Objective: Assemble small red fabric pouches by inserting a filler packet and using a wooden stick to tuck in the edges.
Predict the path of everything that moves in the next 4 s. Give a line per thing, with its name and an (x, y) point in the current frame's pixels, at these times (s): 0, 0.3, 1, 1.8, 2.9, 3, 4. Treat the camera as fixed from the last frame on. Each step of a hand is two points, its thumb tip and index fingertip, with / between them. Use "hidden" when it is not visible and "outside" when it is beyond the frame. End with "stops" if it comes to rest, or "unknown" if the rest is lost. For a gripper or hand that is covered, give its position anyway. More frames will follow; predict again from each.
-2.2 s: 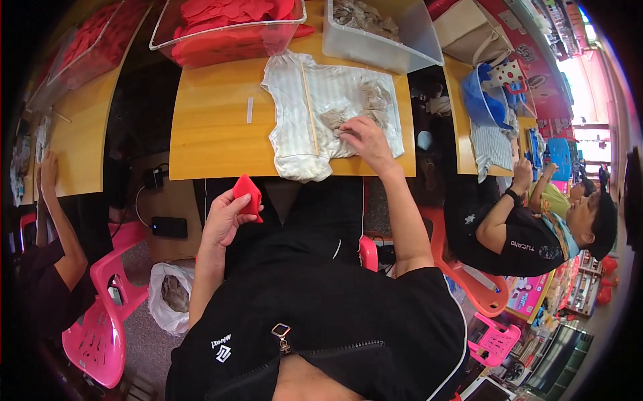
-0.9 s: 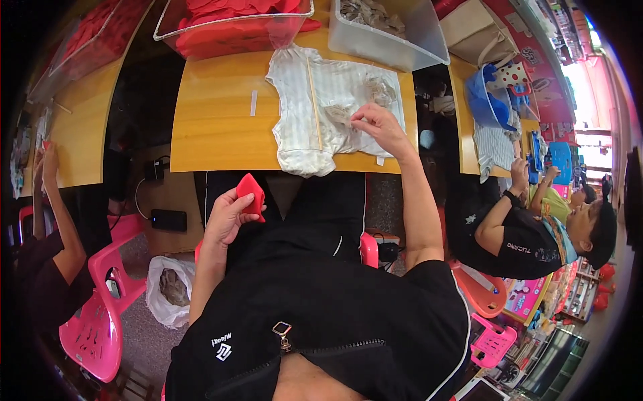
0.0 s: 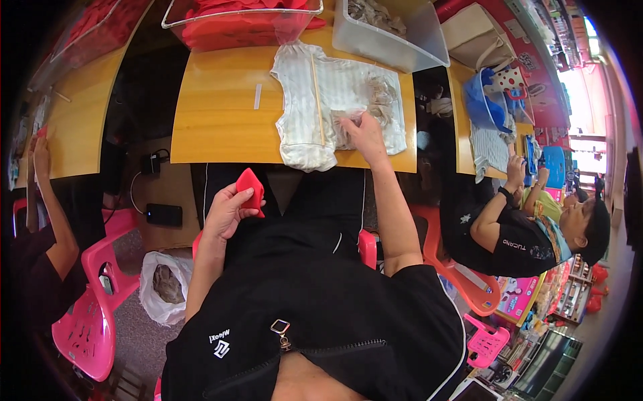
small red fabric pouch: (250, 190) (249, 190) (245, 167) (255, 171) (263, 170) stops
beige translucent filler packet: (345, 125) (363, 132) (289, 176) (284, 173) (286, 173) (286, 173) (291, 174)
right hand: (342, 119)/(348, 119) (375, 116)/(363, 110) (282, 171)/(276, 163) (272, 172)/(270, 162) (273, 174)/(272, 167) (273, 174)/(272, 167) (277, 173)/(277, 163)

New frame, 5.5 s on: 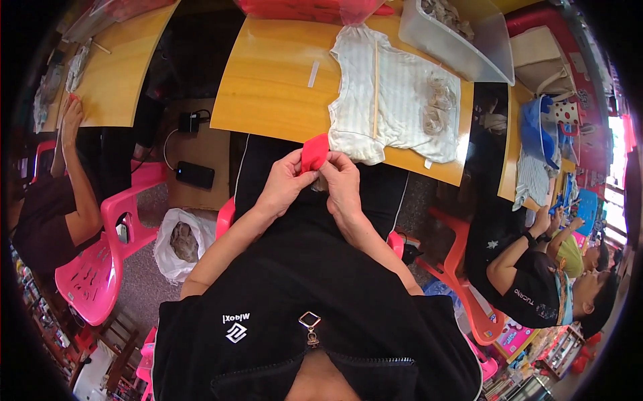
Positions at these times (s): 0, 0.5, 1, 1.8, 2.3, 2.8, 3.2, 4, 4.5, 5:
small red fabric pouch: (313, 155) (305, 145) (297, 149) (291, 156) (294, 167) (293, 165) (300, 166) stops
beige translucent filler packet: (323, 176) (323, 165) (317, 163) (322, 148) (325, 150) (327, 151) (333, 153) (331, 154) (329, 161) (330, 159)
left hand: (318, 172)/(320, 153) (310, 163)/(309, 147) (301, 153)/(302, 136) (303, 142)/(301, 139) (296, 146)/(299, 145) (299, 141)/(306, 136) stops
right hand: (318, 157)/(321, 159) (315, 171)/(320, 147) (315, 176)/(329, 139) (315, 168)/(321, 144) (316, 156)/(323, 139) (311, 157)/(326, 140) (317, 159)/(328, 135) (317, 158)/(324, 140) (317, 160)/(319, 153) (319, 162)/(321, 156)

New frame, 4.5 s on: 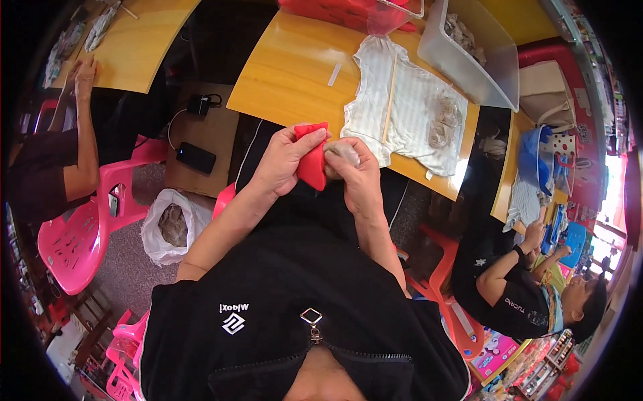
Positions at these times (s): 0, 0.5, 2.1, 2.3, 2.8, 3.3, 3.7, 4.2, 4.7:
small red fabric pouch: (311, 157) (315, 155) (319, 156) (315, 165) (313, 158) (324, 150) (327, 149) (318, 158) (318, 149)
left hand: (319, 132)/(325, 130) (317, 133)/(324, 132) (326, 156)/(333, 154) (319, 143)/(329, 145) (315, 139)/(326, 147) (318, 140)/(329, 137) (329, 152)/(333, 151) (328, 145)/(331, 138) (323, 126)/(324, 122)
right hand: (330, 153)/(333, 147) (330, 156)/(332, 151) (331, 157)/(342, 148) (325, 155)/(331, 139) (322, 162)/(327, 158) (330, 158)/(331, 160) (332, 157)/(339, 155) (326, 161)/(329, 159) (333, 157)/(336, 147)

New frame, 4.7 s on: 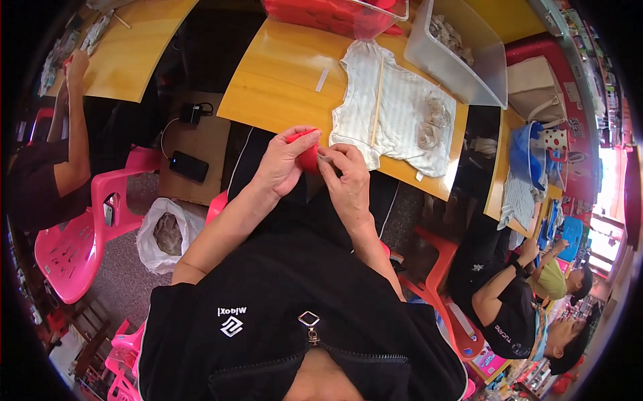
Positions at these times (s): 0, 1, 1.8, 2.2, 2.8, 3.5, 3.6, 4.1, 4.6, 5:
small red fabric pouch: (306, 154) (323, 148) (322, 155) (313, 155) (311, 154) (311, 147) (321, 134) (321, 85) (316, 90) (294, 121)
beige translucent filler packet: (323, 155) (338, 154) (339, 152) (330, 155) (321, 154) (322, 154) (326, 150) (337, 99) (329, 99) (311, 126)
left hand: (311, 131)/(312, 128) (317, 148)/(323, 138) (316, 151)/(323, 145) (320, 148)/(323, 141) (308, 134)/(318, 135) (310, 135)/(321, 132) (312, 138)/(322, 132) (302, 148)/(315, 144) (294, 147)/(303, 143) (290, 117)/(306, 116)
right hand: (322, 162)/(324, 152) (333, 150)/(337, 147) (330, 158)/(340, 141) (327, 159)/(341, 148) (326, 162)/(325, 149) (317, 168)/(320, 149) (319, 164)/(327, 142) (331, 107)/(337, 92) (330, 105)/(331, 93) (312, 135)/(313, 123)

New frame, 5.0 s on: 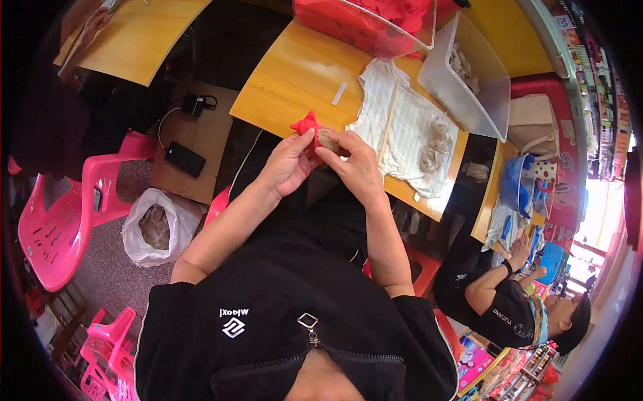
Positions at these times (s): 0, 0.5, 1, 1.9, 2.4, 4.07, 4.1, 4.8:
small red fabric pouch: (310, 130) (312, 139) (302, 139) (304, 144) (307, 156) (305, 167) (305, 167) (314, 157)
beige translucent filler packet: (327, 138) (329, 143) (318, 142) (320, 144) (314, 150) (305, 164) (305, 164) (318, 153)
left hand: (308, 126)/(322, 126) (312, 135)/(325, 135) (314, 138)/(318, 130) (311, 139)/(316, 132) (315, 153)/(312, 131) (303, 164)/(323, 132) (303, 165)/(323, 134) (323, 152)/(327, 130)
right hand: (327, 147)/(329, 135) (331, 145)/(338, 135) (317, 163)/(316, 153) (321, 163)/(322, 158) (334, 155)/(335, 149) (324, 169)/(318, 160) (324, 171)/(318, 162) (335, 167)/(332, 159)

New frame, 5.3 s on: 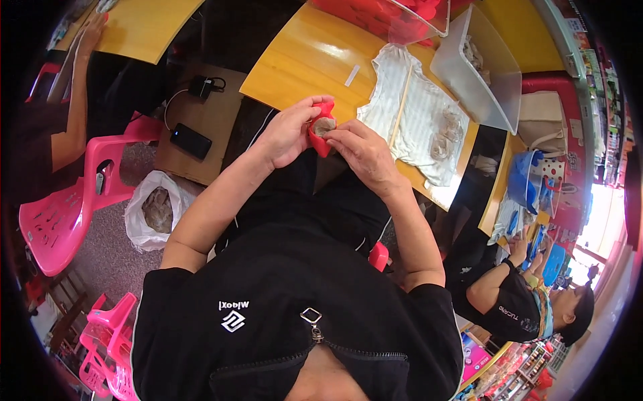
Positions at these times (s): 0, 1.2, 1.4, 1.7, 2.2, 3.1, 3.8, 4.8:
small red fabric pouch: (320, 131) (326, 134) (327, 132) (330, 147) (334, 133) (332, 126) (350, 61) (360, 75)
beige translucent filler packet: (323, 126) (335, 139) (338, 131) (340, 140) (342, 130) (341, 127) (362, 64) (378, 80)
left hand: (320, 110)/(332, 101) (324, 115)/(330, 111) (324, 114)/(329, 110) (315, 105)/(321, 105) (319, 111)/(332, 113) (313, 106)/(321, 105) (285, 124)/(294, 125) (292, 104)/(303, 100)
right hand: (333, 146)/(332, 137) (335, 156)/(341, 145) (336, 151)/(345, 145) (342, 152)/(348, 146) (344, 146)/(351, 142) (329, 138)/(338, 131) (359, 74)/(376, 54) (369, 87)/(378, 75)

